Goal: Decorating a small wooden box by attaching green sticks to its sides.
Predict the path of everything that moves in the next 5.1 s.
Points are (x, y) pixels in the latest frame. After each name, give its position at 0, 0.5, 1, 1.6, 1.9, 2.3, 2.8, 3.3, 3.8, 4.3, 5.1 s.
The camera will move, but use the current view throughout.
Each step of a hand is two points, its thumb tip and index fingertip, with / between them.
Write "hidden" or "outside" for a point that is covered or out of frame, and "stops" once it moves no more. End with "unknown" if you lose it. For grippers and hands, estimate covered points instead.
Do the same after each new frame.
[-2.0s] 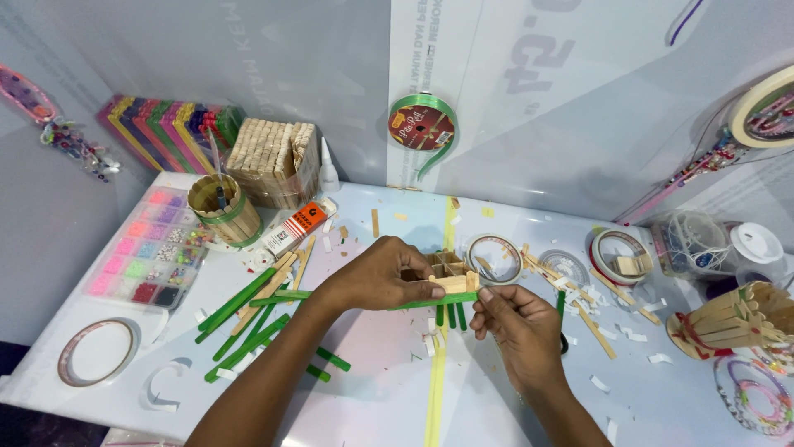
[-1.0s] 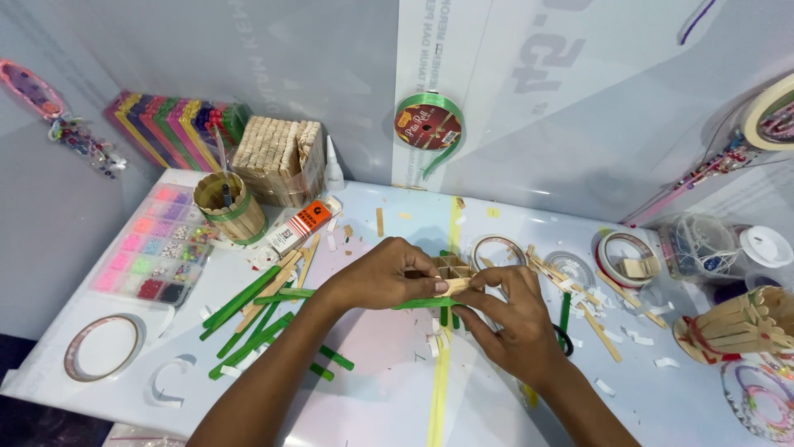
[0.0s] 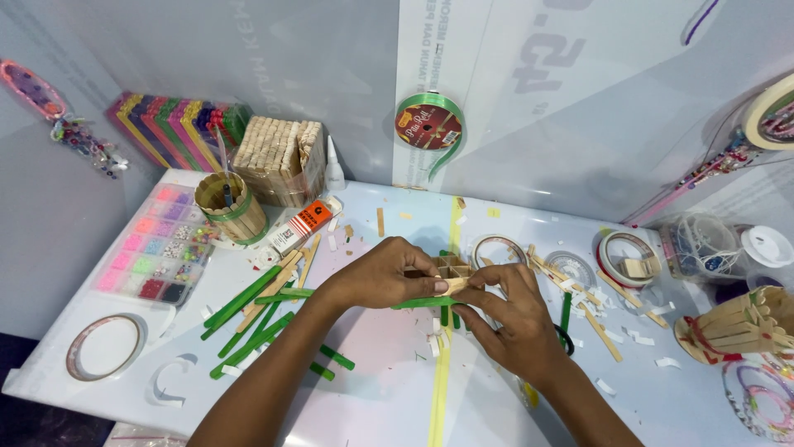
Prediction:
green craft stick: (432, 302) (435, 304) (439, 301) (437, 302) (438, 303) (438, 303) (438, 304) (438, 303) (445, 301) (453, 303) (446, 307)
left hand: (445, 287)/(418, 298) (442, 295)/(426, 304) (445, 296)/(424, 304) (441, 299)/(424, 305) (441, 299)/(428, 306) (441, 299)/(431, 305) (442, 298)/(433, 303) (442, 297)/(435, 303) (435, 299)/(429, 307) (433, 299)/(414, 300) (436, 307)/(422, 308)

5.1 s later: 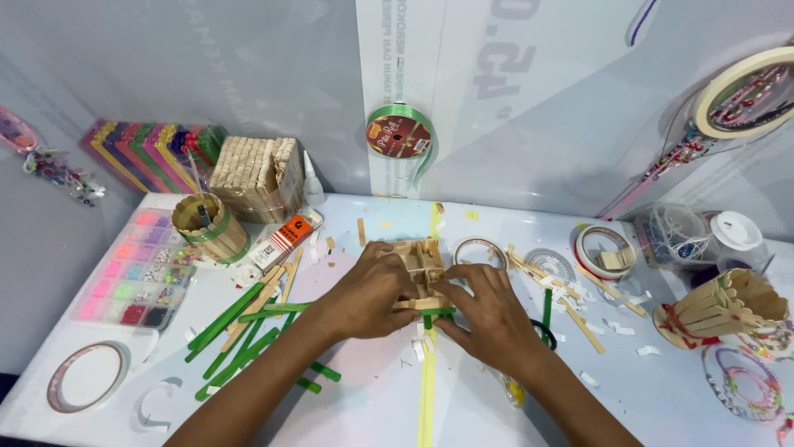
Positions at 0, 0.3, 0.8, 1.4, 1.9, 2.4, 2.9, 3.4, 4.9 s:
small wooden compartment box: (418, 273) (406, 280) (400, 279) (400, 276) (401, 274) (386, 261) (382, 259) (380, 252) (379, 249)
green craft stick: (424, 310) (408, 321) (405, 321) (409, 321) (407, 322) (381, 307) (362, 299) hidden hidden
green craft stick: hidden hidden hidden hidden hidden (431, 278) (439, 279) (444, 280) (459, 268)
left hand: (416, 311)/(402, 313) (388, 330)/(403, 271) (379, 326)/(378, 318) (396, 325)/(395, 315) (392, 319)/(391, 316) (366, 302)/(364, 299) (348, 286)/(351, 282) (399, 306)/(390, 292) (362, 254)/(364, 254)
right hand: (434, 316)/(434, 285) (446, 326)/(439, 272) (435, 318)/(437, 313) (429, 319)/(433, 319) (424, 321)/(430, 325) (443, 302)/(435, 285) (450, 308)/(457, 302) (459, 302)/(463, 297) (469, 285)/(465, 289)

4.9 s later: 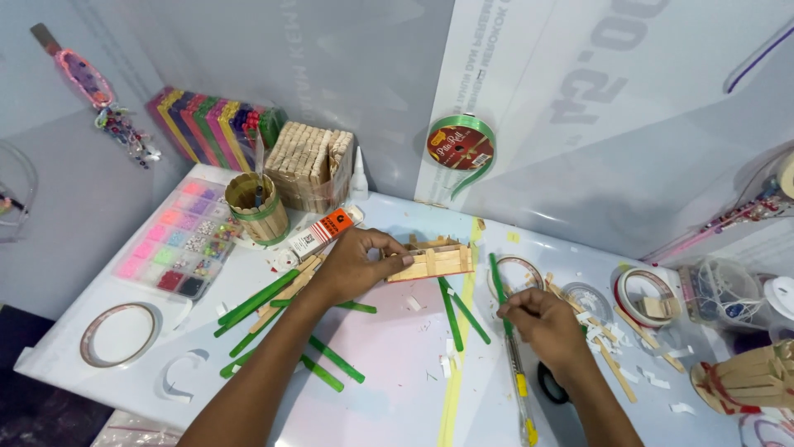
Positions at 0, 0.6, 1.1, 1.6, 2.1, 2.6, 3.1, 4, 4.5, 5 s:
small wooden compartment box: (428, 258) (431, 260) (433, 259) (430, 258) (429, 259) (429, 260) (431, 258) (440, 255) (448, 256) (452, 266)
green craft stick: (500, 289) (519, 272) (514, 271) (519, 269) (458, 312) (456, 314) (458, 367) stops
green craft stick: (452, 315) (452, 315) (452, 315) (452, 315) (452, 315) (452, 315) (452, 315) (451, 309) (452, 337) (476, 327)
green craft stick: (471, 318) (471, 318) (471, 318) (471, 318) (471, 318) (471, 318) (461, 305) (467, 323) stops
left hand: (411, 260)/(412, 261) (410, 257)/(411, 260) (411, 259)/(414, 257) (406, 257)/(411, 255) (409, 257)/(410, 256) (410, 257)/(412, 258) (413, 258)/(416, 256) (429, 271)/(427, 265) (446, 288)/(444, 284) (418, 274)/(446, 273)
right hand: (508, 308)/(503, 312) (538, 285)/(527, 302) (544, 293)/(527, 283) (548, 285)/(529, 275) (488, 318)/(471, 299) (485, 321)/(473, 299) (464, 331)/(467, 330) (475, 330)/(476, 332) (482, 340)/(475, 337) (515, 324)/(503, 320)

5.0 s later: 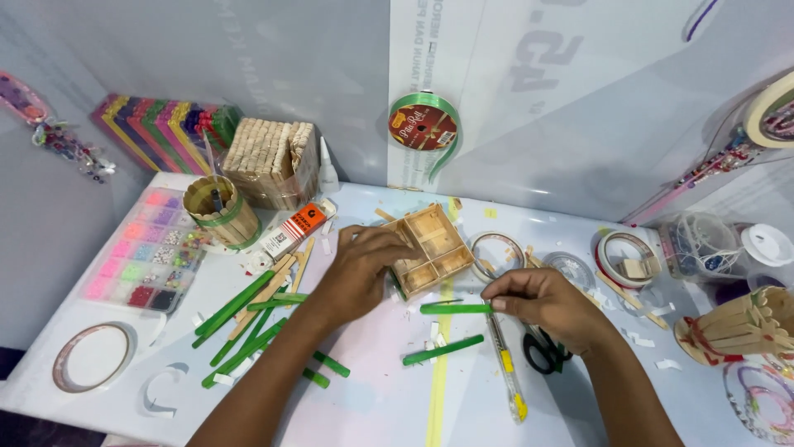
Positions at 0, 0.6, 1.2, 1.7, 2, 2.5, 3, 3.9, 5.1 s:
small wooden compartment box: (424, 250) (425, 246) (411, 247) (414, 249) (414, 250) (413, 251) (410, 249) (405, 231) (426, 248)
green craft stick: hidden hidden (419, 264) (420, 274) (417, 278) (414, 280) (410, 285) hidden (416, 292)
green craft stick: (457, 308) (462, 289) (457, 297) (429, 269) (423, 270) (421, 272) (420, 268) (426, 263) (500, 252)
left hand: (390, 262)/(419, 258) (394, 277)/(399, 270) (424, 263)/(421, 253) (423, 269)/(422, 257) (422, 267)/(422, 257) (416, 265)/(420, 254) (418, 268)/(418, 249) (419, 261)/(421, 242) (395, 329)/(398, 336)
right hand: (493, 302)/(481, 299) (503, 293)/(493, 285) (481, 255)/(483, 236) (447, 234)/(451, 221) (440, 231)/(442, 220) (437, 231)/(439, 218) (427, 237)/(439, 217) (434, 239)/(452, 221) (531, 228)/(528, 218)

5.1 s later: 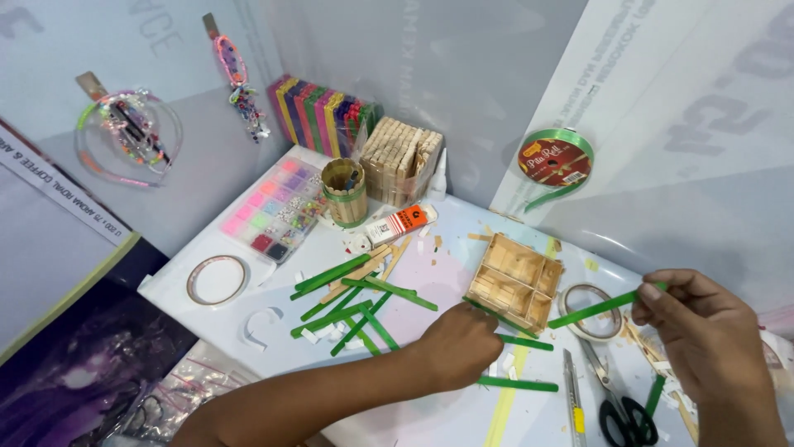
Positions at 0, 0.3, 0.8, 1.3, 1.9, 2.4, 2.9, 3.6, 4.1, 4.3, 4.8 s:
green craft stick: (604, 307) (610, 309) (604, 308) (563, 305) (546, 319) (544, 327) (546, 324) (550, 320) (564, 327) (575, 335) (593, 338)
green craft stick: (524, 341) (512, 370) stops
green craft stick: (333, 271) (333, 271) (347, 267) (379, 248) (534, 311) (542, 319) (542, 323) (545, 321) (560, 323) (571, 330) (588, 333)
left hand: (469, 347)/(470, 355) (471, 351)/(456, 358) (339, 276)/(341, 265) (377, 257)/(377, 255) (524, 314)/(532, 307) (529, 321)/(538, 318) (535, 323)/(543, 318) (537, 327)/(535, 328) (539, 338)/(539, 338) (523, 357)/(527, 361) (482, 338)/(484, 342)
right hand: (649, 292)/(647, 282) (658, 292)/(654, 282) (646, 291)/(641, 281) (604, 289)/(599, 279) (554, 298)/(549, 290) (555, 313)/(553, 305) (554, 314)/(551, 304) (554, 316)/(549, 308) (571, 317)/(566, 318) (590, 321)/(588, 326) (607, 322)/(605, 328)

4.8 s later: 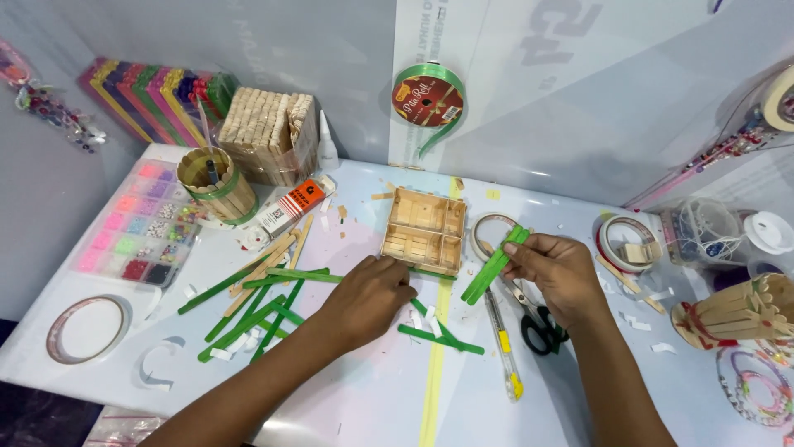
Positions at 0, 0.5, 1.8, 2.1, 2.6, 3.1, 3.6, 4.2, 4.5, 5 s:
green craft stick: (440, 340) (440, 340) (428, 297) (337, 227) stops
green craft stick: (499, 266) (504, 264) (521, 253) (516, 256) (509, 259) (505, 260) (494, 263) (446, 274) stops
green craft stick: (434, 323) (379, 304) (313, 262) stops
green craft stick: (491, 263) (498, 261) (516, 247) (511, 251) (503, 254) (500, 255) (488, 257) (440, 271) stops
green craft stick: (284, 347) (284, 347) (284, 347) (284, 347) (284, 347) (290, 354) (330, 293) (422, 271) (428, 273) (429, 275)
left hand: (401, 296)/(404, 299) (340, 289)/(344, 293) (393, 298)/(391, 302) (301, 226)/(305, 204) (246, 324)/(245, 320) (287, 346)/(298, 347) (344, 284)/(330, 297) (423, 262)/(432, 264) (423, 265)/(437, 262) (424, 271)/(434, 269)
right hand: (507, 247)/(507, 253) (513, 246)/(514, 251) (534, 236)/(535, 247) (530, 239)/(531, 249) (520, 241)/(522, 250) (517, 244)/(518, 250) (504, 249)/(504, 248) (446, 267)/(442, 265) stops

